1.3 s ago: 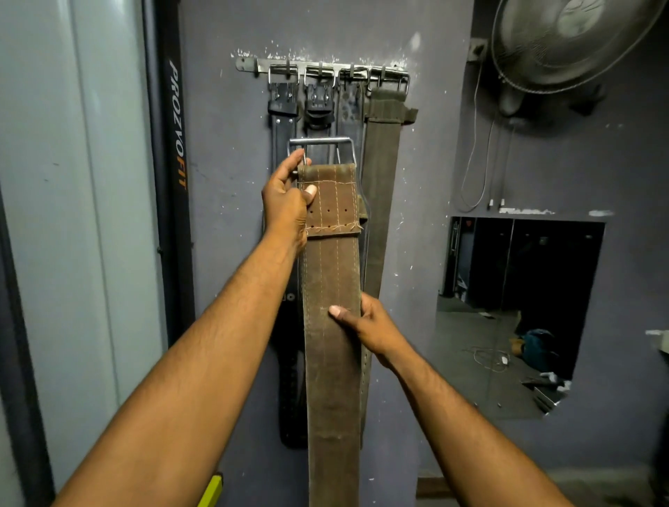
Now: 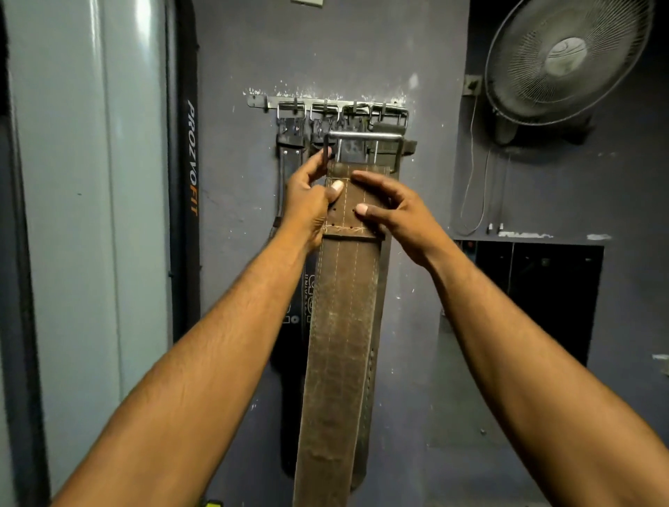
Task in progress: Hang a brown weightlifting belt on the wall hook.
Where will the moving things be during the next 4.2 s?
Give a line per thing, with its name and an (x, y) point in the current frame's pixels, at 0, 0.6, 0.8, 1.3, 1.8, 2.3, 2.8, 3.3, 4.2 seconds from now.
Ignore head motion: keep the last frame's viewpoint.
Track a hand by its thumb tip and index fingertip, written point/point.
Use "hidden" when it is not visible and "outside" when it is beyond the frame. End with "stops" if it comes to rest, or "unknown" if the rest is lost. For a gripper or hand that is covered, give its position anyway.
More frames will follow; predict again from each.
brown leather weightlifting belt: (338, 350) (341, 354) (340, 347) (326, 350) (328, 354) (332, 367) (341, 374) (339, 385) (325, 326)
left hand: (336, 193)/(325, 154) (331, 297)/(337, 282) (332, 333)/(335, 317) (319, 372)/(322, 362) (311, 409)/(309, 408) (324, 380)/(318, 382) (322, 220)/(318, 200) (320, 187)/(329, 201) (291, 219)/(289, 196)
right hand: (360, 211)/(356, 176) (352, 216)/(345, 180) (355, 209)/(349, 173) (358, 207)/(354, 172) (354, 211)/(349, 177) (354, 216)/(348, 184) (350, 239)/(345, 211) (356, 238)/(353, 210) (324, 228)/(324, 201)

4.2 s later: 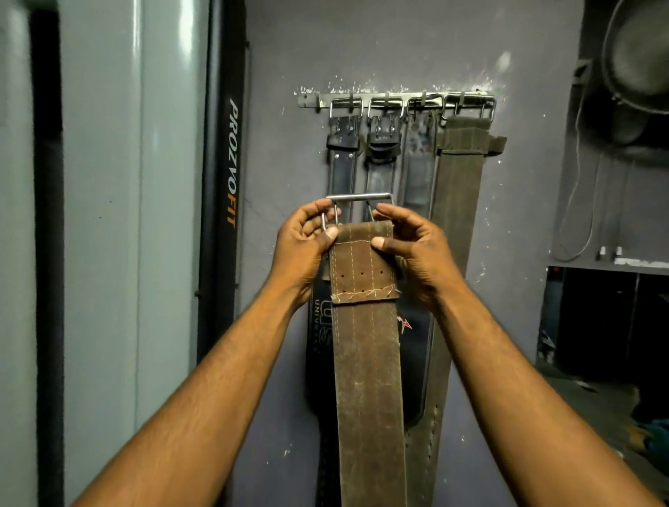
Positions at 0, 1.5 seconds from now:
brown leather weightlifting belt: (370, 387) (300, 235)
left hand: (332, 233)/(330, 203) (296, 122)/(296, 102)
right hand: (376, 247)/(377, 211) (318, 127)/(327, 105)

